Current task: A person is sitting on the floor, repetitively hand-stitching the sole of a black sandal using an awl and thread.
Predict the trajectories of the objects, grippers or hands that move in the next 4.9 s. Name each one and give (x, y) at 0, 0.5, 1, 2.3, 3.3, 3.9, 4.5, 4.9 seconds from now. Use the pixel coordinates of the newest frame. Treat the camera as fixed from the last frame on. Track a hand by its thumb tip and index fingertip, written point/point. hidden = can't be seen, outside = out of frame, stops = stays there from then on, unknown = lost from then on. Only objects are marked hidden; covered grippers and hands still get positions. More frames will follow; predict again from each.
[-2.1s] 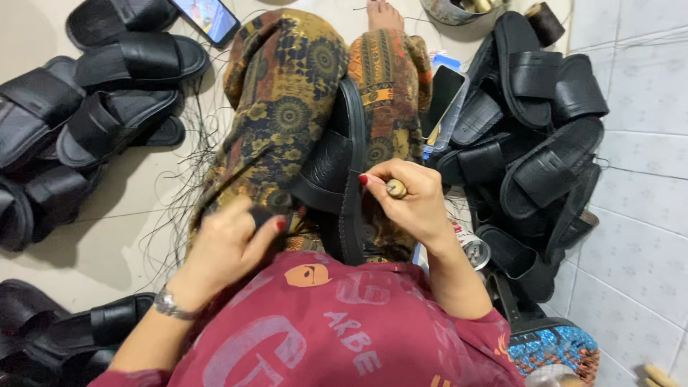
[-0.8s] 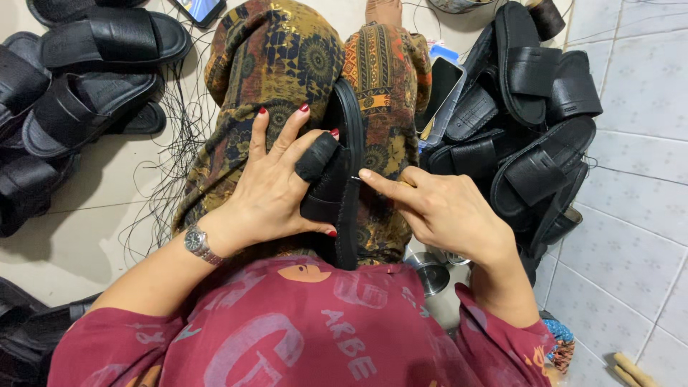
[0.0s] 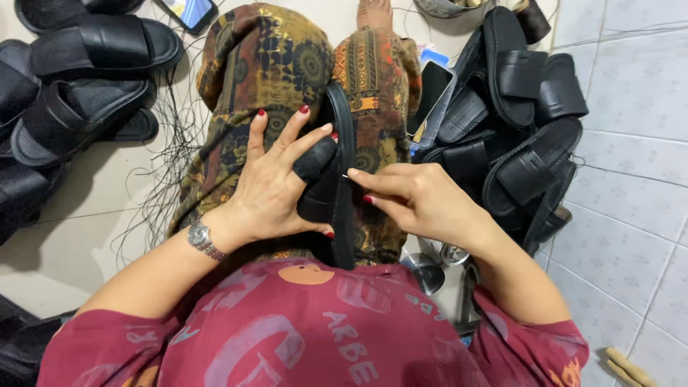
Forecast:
wooden-handled awl: (382, 183) (377, 181) (377, 201) (413, 209) (471, 189) (396, 187) (398, 182) (397, 178)
black stitching thread: hidden hidden hidden (364, 197) (389, 181) (350, 183) hidden hidden
left hand: (341, 239)/(331, 146) (344, 239)/(329, 141) (279, 252)/(292, 245) (232, 217)/(229, 201) (267, 233)/(262, 212) (279, 271)/(254, 288) (305, 234)/(274, 130) (336, 241)/(336, 149)
right hand: (371, 203)/(348, 178) (357, 198)/(346, 178) (350, 225)/(340, 202) (377, 203)/(377, 197) (431, 172)/(440, 150) (356, 187)/(359, 191) (405, 197)/(360, 176) (402, 200)/(356, 173)

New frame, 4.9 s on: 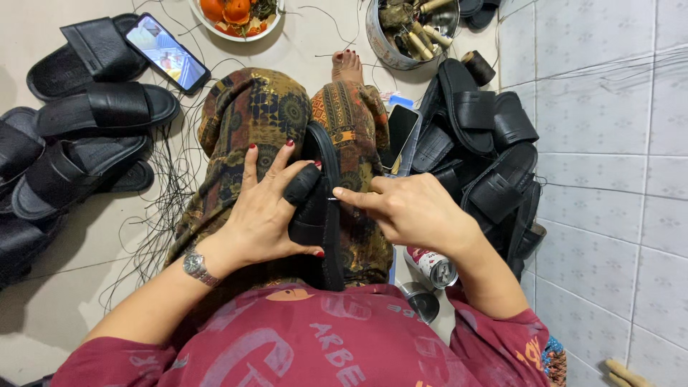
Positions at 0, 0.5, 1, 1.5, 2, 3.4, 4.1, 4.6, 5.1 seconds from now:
wooden-handled awl: (371, 198) (373, 205) (365, 208) (351, 211) (371, 204) hidden (355, 215) (374, 201) (364, 198)
left hand: (322, 261)/(317, 177) (325, 258)/(321, 180) (251, 256)/(238, 227) (281, 274)/(280, 268) (307, 242)/(294, 255) (171, 256)/(172, 243) (265, 289)/(244, 308) (307, 262)/(280, 170) (330, 259)/(317, 171)
right hand: (377, 217)/(336, 196) (366, 220)/(340, 196) (345, 217)/(341, 210) (316, 246)/(316, 244) (358, 220)/(350, 209) unknown

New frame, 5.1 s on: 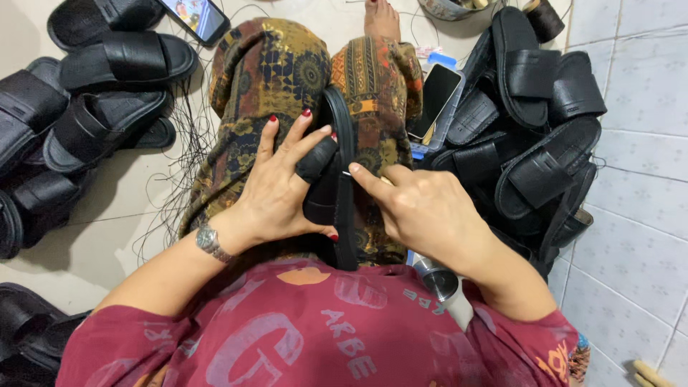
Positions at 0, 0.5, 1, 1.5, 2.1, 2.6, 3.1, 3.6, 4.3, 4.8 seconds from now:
wooden-handled awl: (385, 182) (382, 180) (390, 180) (375, 190) (417, 205) (411, 189) (411, 212) (411, 196) (411, 176) (410, 189)
black stitching thread: hidden hidden (265, 246) (298, 217) (359, 181) (363, 189) (265, 209) (305, 196) (366, 176) (366, 188)
left hand: (342, 244)/(332, 148) (345, 242)/(332, 145) (251, 249)/(247, 222) (308, 240)/(311, 236) (315, 232)/(314, 231) (255, 220)/(251, 208) (248, 224)/(240, 211) (139, 234)/(116, 230) (288, 242)/(258, 251) (158, 199)/(140, 192)
right hand: (389, 210)/(355, 174) (374, 197)/(353, 177) (369, 192)/(366, 177) (349, 219)/(342, 200) (414, 217)/(408, 198) (372, 200)/(374, 197) (399, 205)/(393, 189) unknown

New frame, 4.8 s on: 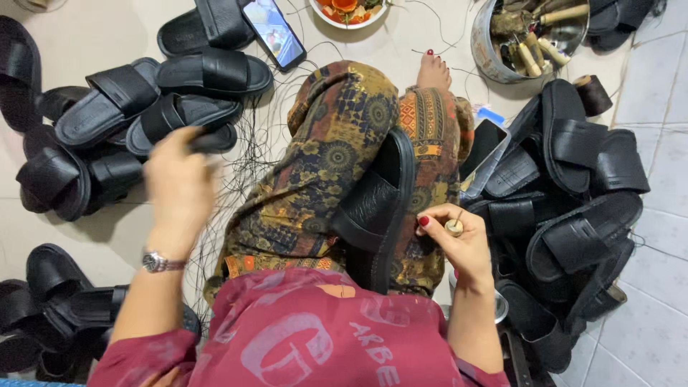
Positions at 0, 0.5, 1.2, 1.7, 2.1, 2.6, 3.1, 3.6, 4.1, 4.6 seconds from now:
wooden-handled awl: (455, 226) (475, 241) (458, 261) (452, 248) (441, 224) (436, 224) (420, 231) (402, 229) (400, 234) (465, 257)
black slide sandal: (378, 209) (391, 203) (379, 207) (383, 198) (383, 198) (384, 196) (382, 200) stops
black stitching thread: (413, 217) hidden hidden hidden (377, 170) (382, 170) (387, 169) (392, 169) (387, 186) (379, 172)
left hand: (229, 191)/(216, 182) (363, 244)/(367, 237) (349, 171)/(367, 167) unknown
right hand: (421, 224)/(420, 223) (449, 236)/(448, 235) (448, 260)/(447, 255) (459, 251)/(450, 221) (439, 238)/(414, 203) (432, 249)/(412, 207) (405, 234)/(408, 208) (396, 239)/(404, 208) (395, 237)/(402, 220) (430, 256)/(440, 245)

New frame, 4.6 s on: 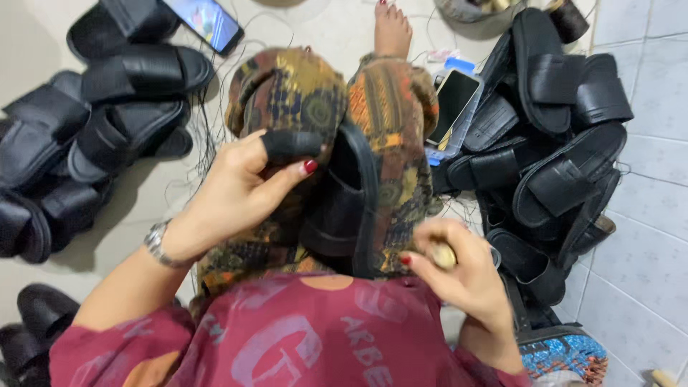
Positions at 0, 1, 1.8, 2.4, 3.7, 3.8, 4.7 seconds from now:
wooden-handled awl: (442, 255) (639, 227) (408, 229) (412, 221) (390, 221) (399, 224) (382, 230)
black stitching thread: (335, 181) hidden (340, 191) hidden hidden hidden (345, 199)
left hand: (310, 172)/(319, 153) (234, 155)/(233, 127) (271, 124)/(287, 145) (353, 184)/(352, 128) (344, 195)/(305, 148) (329, 186)/(296, 173) (356, 252)/(327, 209)
right hand: (406, 259)/(415, 246) (621, 217)/(635, 192) (389, 231)/(382, 211) (412, 237)/(381, 210) (383, 240)/(399, 203) (378, 230)/(385, 211) (376, 248)/(356, 213)

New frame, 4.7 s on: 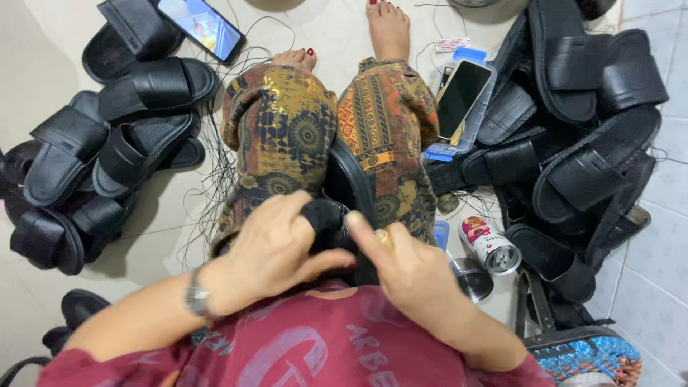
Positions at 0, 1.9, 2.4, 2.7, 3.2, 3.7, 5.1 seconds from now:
wooden-handled awl: (382, 239) (430, 242) (427, 217) (413, 232) (417, 236) (400, 237) (448, 223)
black stitching thread: (342, 210) (344, 203) (358, 203) (341, 203) hidden hidden (343, 200)
left hand: (353, 265)/(322, 223) (305, 214)/(317, 172) (320, 161)/(341, 176) (259, 157)/(233, 167) (354, 177)/(353, 143) (337, 193)/(329, 148) (320, 209)/(327, 188)
right hand: (377, 257)/(355, 223) (408, 230)/(409, 211) (388, 213)/(393, 217) (411, 244)/(390, 219) (422, 262)/(382, 217) (379, 243)/(378, 219) (440, 209)/(434, 195)

